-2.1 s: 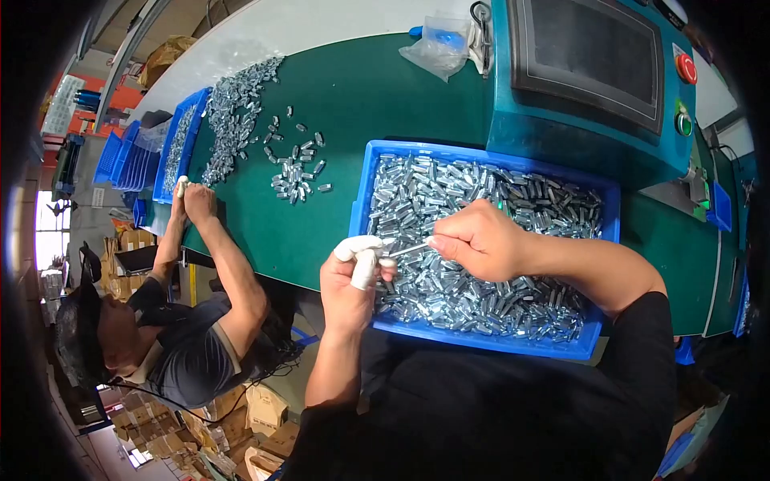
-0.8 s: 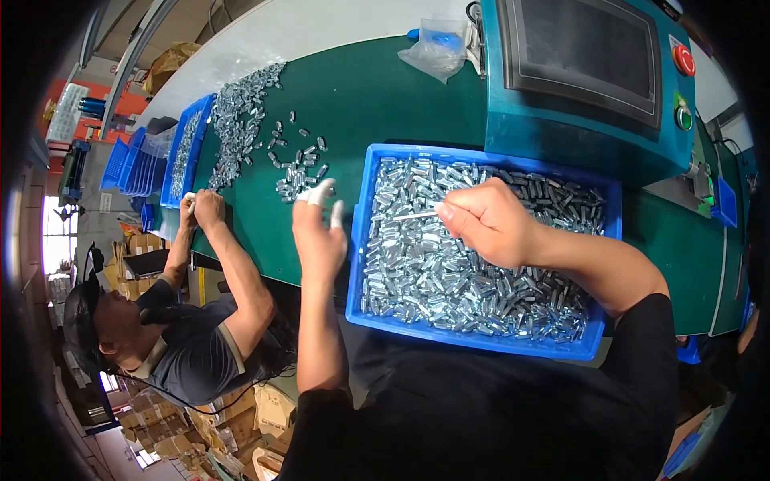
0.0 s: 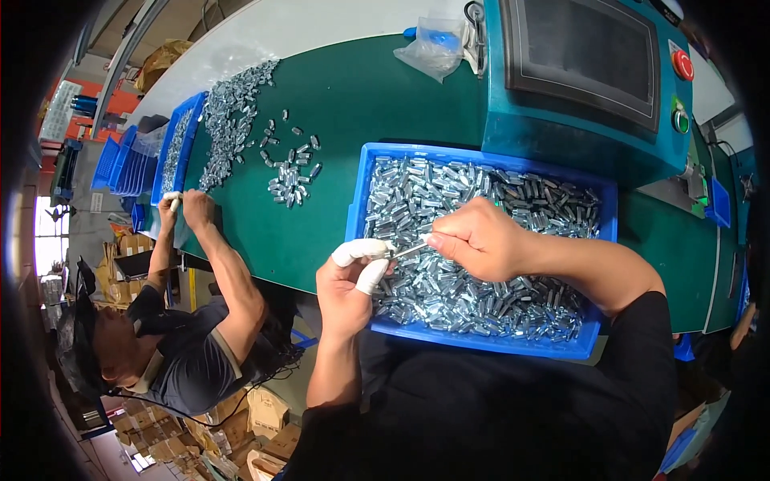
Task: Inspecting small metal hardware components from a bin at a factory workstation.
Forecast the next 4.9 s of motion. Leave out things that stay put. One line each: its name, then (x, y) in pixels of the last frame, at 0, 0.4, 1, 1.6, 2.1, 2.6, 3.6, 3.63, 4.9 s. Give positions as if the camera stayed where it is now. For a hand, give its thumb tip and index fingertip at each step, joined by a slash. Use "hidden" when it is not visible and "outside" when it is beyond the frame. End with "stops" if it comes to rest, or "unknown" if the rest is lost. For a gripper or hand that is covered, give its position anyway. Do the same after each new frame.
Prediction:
thin metal rod tool: (413, 249) (414, 242) (426, 261) (418, 223) (413, 213) (412, 244) (416, 248) (416, 248) (407, 232)
small metal sleeve: (390, 254) (390, 247) (419, 265) (397, 248) hidden hidden hidden hidden hidden
left hand: (381, 258)/(379, 244) (383, 255)/(380, 244) (418, 266)/(418, 259) (392, 252)/(388, 239) (318, 177)/(317, 164) (388, 256)/(387, 241) (399, 252)/(395, 240) (399, 252)/(396, 240) (303, 198)/(291, 187)
right hand: (432, 238)/(464, 246) (435, 239)/(463, 246) (434, 262)/(459, 261) (438, 224)/(457, 242) (439, 205)/(457, 230) (434, 236)/(459, 249) (431, 245)/(452, 252) (431, 245)/(452, 251) (434, 223)/(455, 239)

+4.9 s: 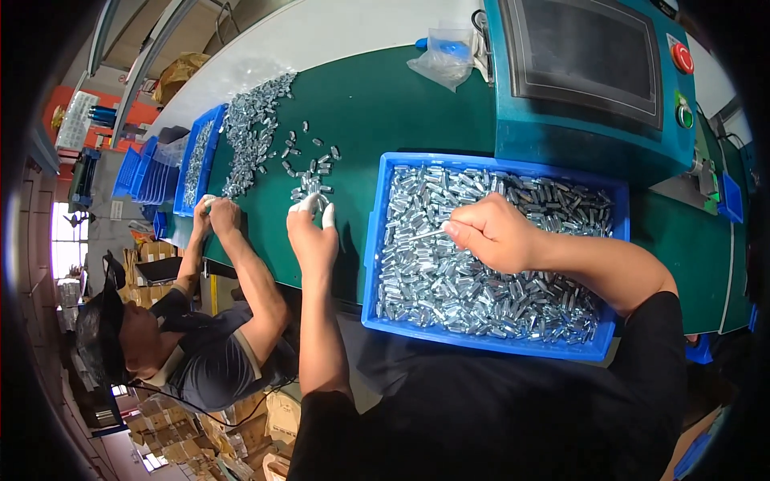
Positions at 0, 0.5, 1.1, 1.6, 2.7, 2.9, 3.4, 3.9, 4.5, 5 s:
thin metal rod tool: (426, 236) (426, 236) (432, 257) (439, 257) (428, 236) (426, 245) (435, 258) (439, 267) (432, 231) (431, 240)
small metal sleeve: hidden (331, 231) (418, 260) (433, 259) hidden hidden hidden hidden hidden hidden
small metal sleeve: hidden hidden hidden hidden (341, 223) (394, 251) (423, 259) (434, 271) hidden hidden
left hand: (326, 205)/(315, 194) (338, 231)/(335, 215) (417, 261)/(406, 257) (436, 269)/(424, 260) (339, 227)/(333, 222) (390, 259)/(386, 242) (415, 263)/(418, 250) (436, 277)/(433, 264) (347, 228)/(339, 211) (310, 215)/(298, 207)
right hand: (451, 226)/(472, 242) (450, 229)/(472, 240) (449, 251)/(474, 255) (442, 255)/(468, 276) (454, 226)/(475, 242) (450, 234)/(471, 249) (450, 255)/(476, 256) (445, 269)/(468, 280) (455, 223)/(477, 242) (455, 230)/(480, 245)

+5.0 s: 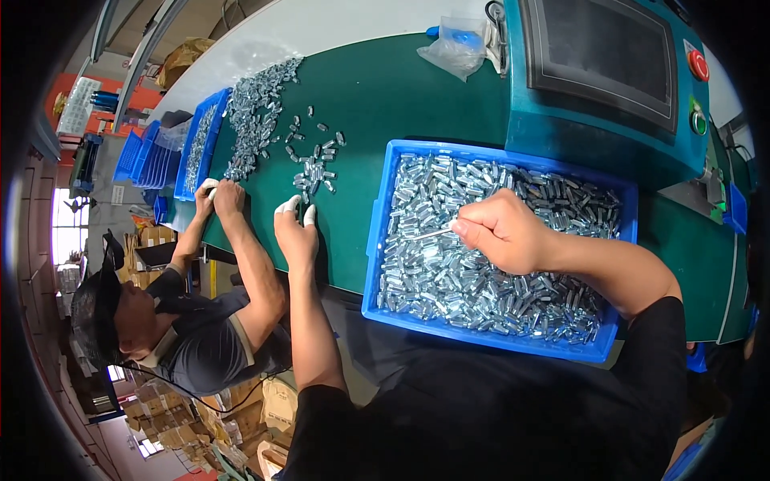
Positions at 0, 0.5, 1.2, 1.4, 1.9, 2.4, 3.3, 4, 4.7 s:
thin metal rod tool: (434, 233) (431, 234) (432, 240) (441, 253) (441, 255) (434, 226) (438, 245) (445, 248) (435, 227)
small metal sleeve: hidden (345, 217) (406, 244) (433, 254) hidden hidden hidden hidden hidden
small metal sleeve: hidden hidden hidden hidden hidden hidden (423, 248) (441, 252) hidden
left hand: (309, 204)/(298, 196) (341, 222)/(336, 212) (403, 248)/(399, 235) (427, 257)/(424, 246) (434, 258)/(435, 249) (331, 190)/(322, 180) (418, 252)/(417, 240) (439, 257)/(435, 246) (313, 189)/(304, 183)
right hand: (459, 224)/(484, 239) (456, 227)/(481, 241) (453, 237)/(483, 243) (454, 247)/(479, 251) (450, 249)/(475, 265) (462, 218)/(480, 238) (453, 244)/(477, 248) (448, 245)/(476, 267) (457, 221)/(482, 237)

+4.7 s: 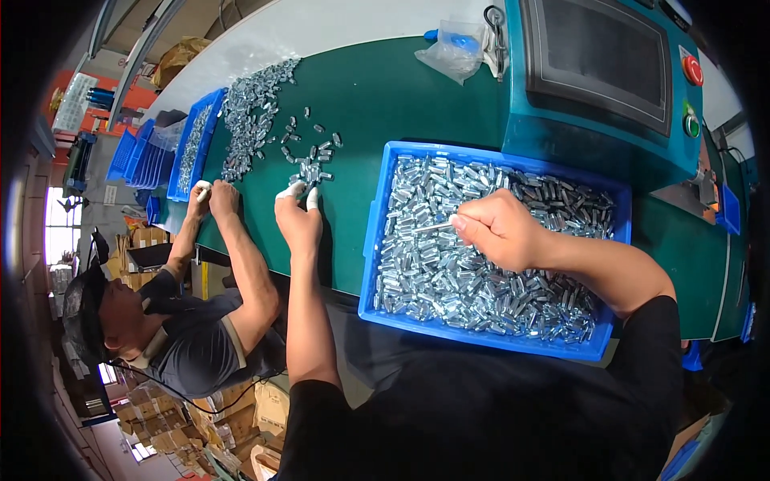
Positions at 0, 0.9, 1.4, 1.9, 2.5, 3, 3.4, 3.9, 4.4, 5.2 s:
thin metal rod tool: (434, 226) (433, 239) (440, 244) (442, 255) (441, 247) (434, 218) (429, 227) (435, 243) (441, 258) (445, 208)
small metal sleeve: hidden (409, 244) (424, 247) (439, 257) (429, 252) hidden hidden hidden hidden hidden
small metal sleeve: hidden hidden hidden hidden hidden hidden (384, 232) (419, 246) (435, 261) (423, 247)
left hand: (309, 188)/(300, 181) (403, 248)/(402, 236) (421, 250)/(419, 240) (442, 262)/(436, 253) (428, 255)/(423, 249) (323, 185)/(323, 169) (377, 231)/(376, 220) (412, 247)/(409, 234) (439, 266)/(433, 254) (415, 255)/(413, 237)
right hand: (457, 220)/(480, 236) (453, 232)/(476, 244) (451, 242)/(476, 247) (446, 248)/(473, 269) (448, 236)/(475, 259) (455, 209)/(474, 235) (452, 219)/(472, 242) (451, 241)/(474, 247) (450, 259)/(469, 261) (465, 206)/(492, 222)

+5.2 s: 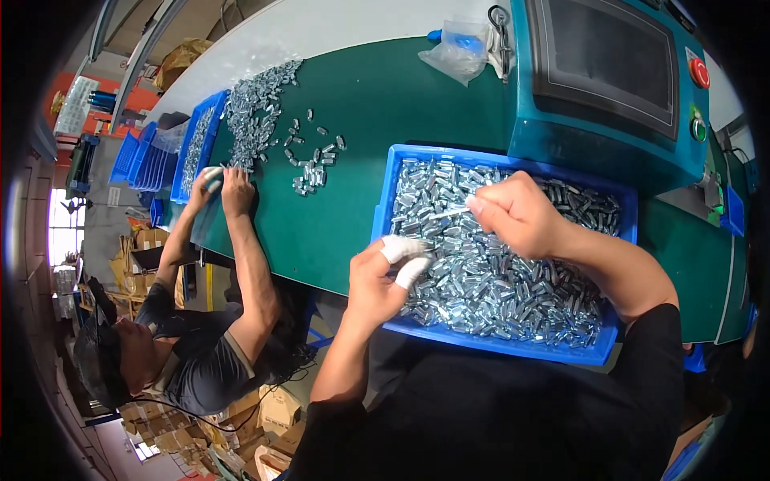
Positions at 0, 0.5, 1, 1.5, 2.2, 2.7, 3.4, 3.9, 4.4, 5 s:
thin metal rod tool: (451, 213) (442, 229) (442, 223) (441, 227) (440, 236) (438, 243) (449, 266) (448, 232) (450, 219) (457, 198)
small pile of metal sleeves: (313, 166) (308, 151) (323, 156) (351, 192) (329, 222) stops
small metal sleeve: hidden hidden hidden hidden (359, 224) (417, 249) (447, 268) (419, 247) hidden hidden
left hand: (420, 260)/(419, 241) (319, 154)/(291, 141) (325, 123)/(317, 101) (358, 184)/(360, 170) (358, 223)/(357, 214) (412, 253)/(413, 242) (446, 273)/(437, 266) (411, 260)/(408, 247) (515, 314)/(517, 263) (497, 275)/(478, 220)
right hand: (471, 211)/(498, 228) (467, 219)/(494, 232) (466, 218)/(499, 231) (464, 221)/(490, 233) (462, 228)/(487, 239) (458, 239)/(486, 244) (453, 265)/(477, 281) (469, 224)/(490, 246) (471, 211)/(489, 235) (480, 191)/(493, 218)

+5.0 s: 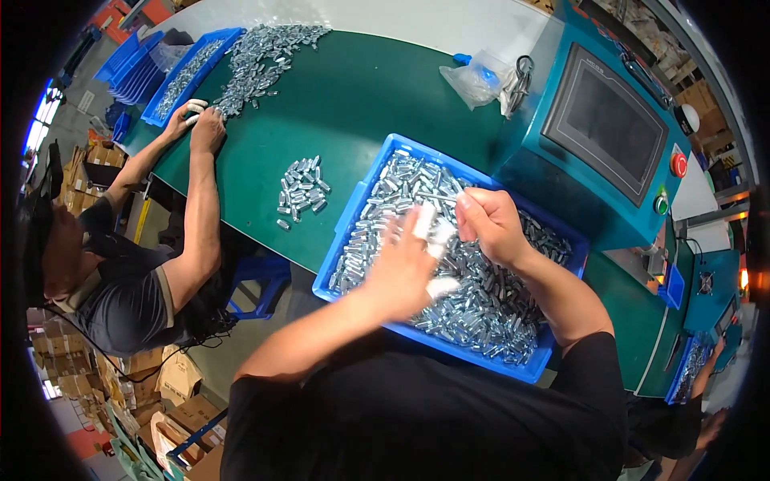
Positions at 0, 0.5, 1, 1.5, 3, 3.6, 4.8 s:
thin metal rod tool: (439, 197) (427, 214) (415, 231) (410, 247) (422, 255) (443, 206) (387, 276)
small metal sleeve: (283, 224) (283, 224) (284, 222) (388, 249) (417, 257) hidden hidden
left hand: (449, 281)/(445, 225) (323, 229)/(324, 212) (286, 227)/(283, 217) (387, 252)/(386, 244) (414, 260)/(412, 255) (372, 240)/(364, 221) (359, 274)/(365, 258)
right hand: (462, 196)/(464, 225) (450, 216)/(456, 241) (437, 229)/(448, 251) (429, 246)/(441, 263) (426, 248)/(444, 276) (466, 200)/(474, 231) (411, 276)/(422, 301)

